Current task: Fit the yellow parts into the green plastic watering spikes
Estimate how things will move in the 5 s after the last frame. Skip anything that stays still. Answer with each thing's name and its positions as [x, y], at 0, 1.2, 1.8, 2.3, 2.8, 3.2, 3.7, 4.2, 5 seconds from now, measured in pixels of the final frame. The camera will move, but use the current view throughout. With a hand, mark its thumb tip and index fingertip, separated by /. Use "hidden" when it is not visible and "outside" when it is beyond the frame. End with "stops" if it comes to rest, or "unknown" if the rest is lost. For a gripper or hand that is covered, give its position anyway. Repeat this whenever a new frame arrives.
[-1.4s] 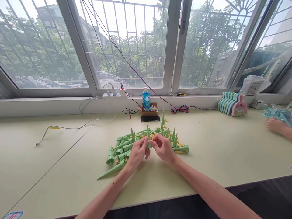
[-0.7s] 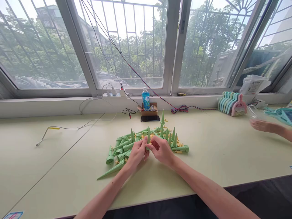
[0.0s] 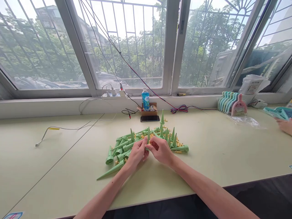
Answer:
green plastic watering spike: [149, 137] [148, 137] [147, 136] [148, 136] [150, 141] [153, 146] [152, 145] [148, 145] [149, 149]
left hand: [149, 138]/[147, 149] [149, 137]/[148, 148] [147, 135]/[147, 143] [154, 143]/[152, 142] [155, 147]/[151, 145] [153, 153]/[153, 144] [154, 149]/[154, 141] [150, 147]/[152, 140] [148, 137]/[149, 139]
right hand: [148, 145]/[153, 148] [146, 145]/[153, 148] [148, 141]/[152, 145] [154, 135]/[154, 141] [157, 134]/[155, 138] [157, 134]/[156, 138] [157, 134]/[156, 139] [156, 134]/[155, 140] [157, 140]/[151, 134]

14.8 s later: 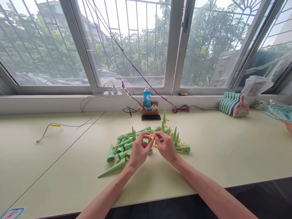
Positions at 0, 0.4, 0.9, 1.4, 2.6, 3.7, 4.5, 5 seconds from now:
green plastic watering spike: [150, 146] [150, 146] [150, 146] [150, 146] [149, 143] [141, 136] stops
left hand: [154, 140]/[151, 136] [154, 140]/[151, 136] [153, 139]/[151, 136] [154, 140]/[151, 136] [152, 140]/[150, 147] [146, 133]/[145, 141] stops

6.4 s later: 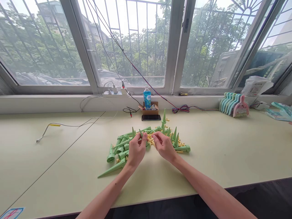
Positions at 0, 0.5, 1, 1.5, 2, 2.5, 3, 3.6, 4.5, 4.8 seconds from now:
small yellow valve part: [152, 136] [152, 136] [151, 138] [151, 137] [151, 137] [151, 138] [150, 140] stops
right hand: [154, 136]/[153, 140] [152, 137]/[153, 141] [151, 137]/[153, 142] [151, 138]/[152, 142] [151, 137]/[153, 143] [151, 138]/[151, 142] [150, 141]/[151, 143] [150, 139]/[153, 145] [149, 141]/[156, 148] [149, 143]/[150, 146]

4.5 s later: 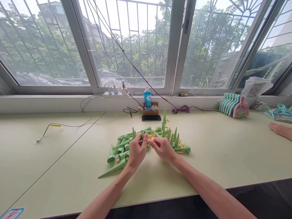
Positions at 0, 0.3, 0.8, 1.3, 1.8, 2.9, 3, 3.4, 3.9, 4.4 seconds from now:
right hand: [149, 141]/[156, 148] [149, 143]/[150, 146] [149, 142]/[153, 148] [150, 140]/[157, 149] [151, 139]/[159, 150] [150, 141]/[154, 147] [150, 140]/[156, 147] [149, 142]/[152, 146] [149, 143]/[151, 144] [150, 141]/[157, 148]

